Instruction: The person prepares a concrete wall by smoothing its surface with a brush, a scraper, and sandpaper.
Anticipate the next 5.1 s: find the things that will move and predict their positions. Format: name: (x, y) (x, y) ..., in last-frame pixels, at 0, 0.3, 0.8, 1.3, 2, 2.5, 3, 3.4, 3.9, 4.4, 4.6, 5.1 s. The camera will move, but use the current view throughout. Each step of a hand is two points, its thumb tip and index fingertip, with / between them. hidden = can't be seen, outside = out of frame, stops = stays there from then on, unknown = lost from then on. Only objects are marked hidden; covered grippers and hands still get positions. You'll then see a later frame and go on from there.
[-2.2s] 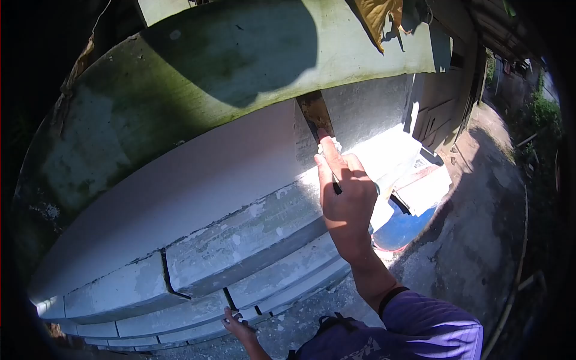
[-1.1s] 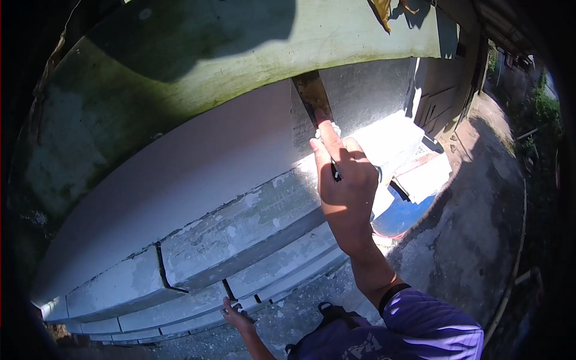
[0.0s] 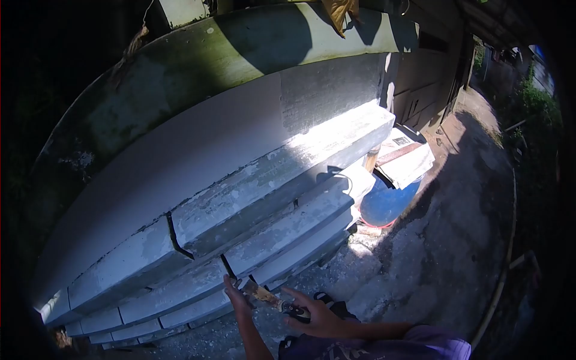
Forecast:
rusty scraper with black handle: (277, 302) (300, 295) (360, 282) (394, 269) (399, 265) (372, 168) (335, 128) (326, 127) (320, 129) (351, 150) (393, 189) (371, 258)
rolled piece of sandpaper: (241, 290) (240, 296) (234, 252) (354, 182) (281, 307) (252, 350) (255, 346) (269, 352) (265, 352) (255, 350) (249, 345) (235, 314)
left hand: (226, 278)/(232, 280) (246, 291)/(239, 289) (225, 255)/(211, 208) (342, 178)/(348, 133) (281, 315)/(285, 307) (257, 347)/(250, 342) (259, 348)/(252, 341) (273, 353)/(265, 347) (267, 352)/(258, 347) (256, 352)/(253, 346) (252, 344)/(246, 337) (235, 312)/(234, 302)
right hand: (287, 321)/(284, 290) (306, 314)/(309, 286) (357, 297)/(365, 278) (390, 284)/(398, 269) (393, 280)/(402, 264) (382, 183)/(381, 162) (345, 129)/(349, 121) (341, 127)/(343, 117) (332, 131)/(336, 120) (366, 154)/(368, 147) (399, 203)/(393, 192) (376, 269)/(365, 264)

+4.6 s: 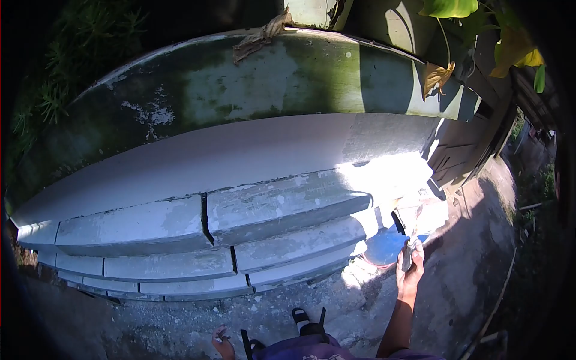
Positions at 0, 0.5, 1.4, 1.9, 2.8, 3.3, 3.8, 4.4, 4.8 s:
rusty scraper with black handle: (413, 238) (371, 293) (399, 172) (382, 170) (381, 169) (398, 174) (414, 221) (308, 309) (370, 226)
rolled piece of sandpaper: (222, 337) (227, 306) (235, 279) (235, 277) (235, 277) (234, 278) stops
left hand: (226, 337)/(222, 329) (227, 304)/(231, 295) (235, 281)/(234, 257) (236, 280)/(233, 256) (235, 280)/(233, 256) (234, 281)/(232, 257) (232, 283)/(233, 258) stops
right hand: (415, 252)/(412, 240) (373, 303)/(364, 296) (411, 181)/(415, 175) (397, 178)/(400, 174) (401, 177)/(404, 171) (410, 183)/(415, 179) (422, 236)/(420, 229) (314, 319)/(307, 309) (367, 248)/(379, 228)

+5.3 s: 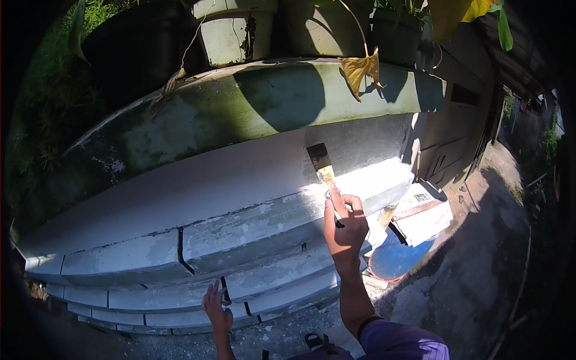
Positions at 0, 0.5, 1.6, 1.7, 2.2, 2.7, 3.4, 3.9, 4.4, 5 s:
rusty scraper with black handle: (330, 184) (325, 184) (330, 167) (344, 189) (335, 335) (319, 341) (338, 302) (359, 181) (351, 147) (356, 145)
rolled piece of sandpaper: (225, 310) (227, 308) (226, 310) (226, 309) (230, 321) (224, 342) outside (236, 346) hidden hidden
left hand: (225, 312)/(224, 291) (226, 311)/(225, 291) (225, 312)/(223, 292) (225, 312)/(223, 292) (228, 319)/(226, 295) outside/(224, 354) outside/(214, 351) (240, 340)/(233, 333) (250, 348)/(244, 338) (254, 343)/(248, 333)
right hand: (329, 206)/(332, 188) (323, 205)/(327, 186) (325, 183)/(339, 161) (335, 213)/(351, 191) (335, 336)/(333, 335) (313, 348)/(314, 345) (345, 319)/(341, 302) (371, 190)/(374, 181) (364, 151)/(369, 144) (364, 150)/(371, 142)

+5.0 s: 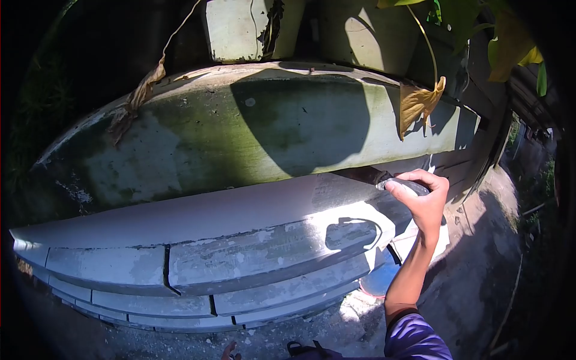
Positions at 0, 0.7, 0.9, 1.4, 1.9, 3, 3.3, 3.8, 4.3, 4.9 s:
rusty scraper with black handle: (380, 179) (381, 224) (380, 244) (358, 225) (372, 222) (357, 216) (357, 215) (369, 229) (318, 358) outside
rolled piece of sandpaper: hidden outside outside outside (219, 356) (227, 359) outside outside outside outside
left hand: (237, 356)/(232, 345) outside/(215, 351) outside/(208, 357) outside/(208, 354) (226, 355)/(222, 341) (235, 358)/(231, 346) (227, 355)/(228, 349) (223, 358)/(221, 349) outside outside
right hand: (389, 187)/(397, 178) (389, 236)/(395, 232) (387, 253)/(395, 247) (369, 230)/(378, 221) (382, 223)/(391, 215) (368, 220)/(379, 212) (369, 221)/(380, 215) (379, 234)/(389, 228) (325, 354)/(315, 359) outside

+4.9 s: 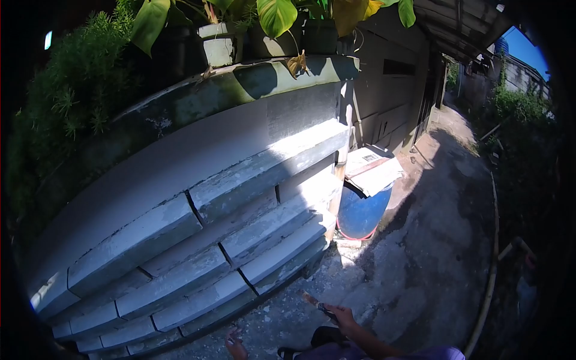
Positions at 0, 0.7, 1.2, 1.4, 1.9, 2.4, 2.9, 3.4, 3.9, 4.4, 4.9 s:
rusty scraper with black handle: (320, 307) (338, 326) (313, 346) outside outside (307, 291) (296, 136) (285, 128) (283, 124) (283, 123) (280, 115)
rolled piece of sandpaper: (234, 338) outside outside outside outside (208, 347) (199, 240) (199, 232) stops
left hand: (236, 334)/(236, 330) outside outside outside outside (203, 338)/(208, 337) (195, 233)/(180, 216) (201, 222)/(185, 209) (204, 220)/(188, 209) stops
right hand: (326, 305)/(327, 309) (340, 331)/(338, 333) (314, 357)/(315, 356) outside outside (312, 298)/(311, 293) (297, 150)/(295, 138) (285, 139)/(284, 128) (283, 136)/(284, 125) (284, 134)/(283, 122) (278, 121)/(277, 119)

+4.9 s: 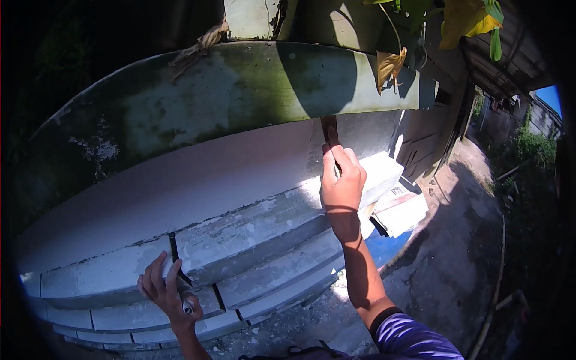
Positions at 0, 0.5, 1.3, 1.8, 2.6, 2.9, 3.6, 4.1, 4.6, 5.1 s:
rusty scraper with black handle: (333, 144) (349, 191) (330, 176) (330, 173) (330, 163) (332, 147) (335, 313) (305, 340) (347, 223) (342, 172)
rolled piece of sandpaper: (186, 305) (186, 307) (187, 301) (189, 300) (189, 300) (187, 301) (183, 316) (181, 317) (184, 312) (185, 310)
left hand: (193, 289)/(176, 263) (188, 293)/(175, 264) (192, 288)/(176, 267) (201, 297)/(173, 269) (192, 288)/(174, 266) (193, 289)/(177, 265) (186, 301)/(176, 268) (185, 304)/(176, 268) (182, 294)/(173, 267) (186, 292)/(173, 269)
right hand: (329, 153)/(328, 149) (349, 212)/(352, 190) (330, 194)/(330, 186) (329, 192)/(328, 184) (328, 179)/(333, 159) (327, 154)/(327, 149) (336, 318)/(337, 308) (300, 343)/(305, 332) (345, 242)/(351, 222) (360, 184)/(340, 171)

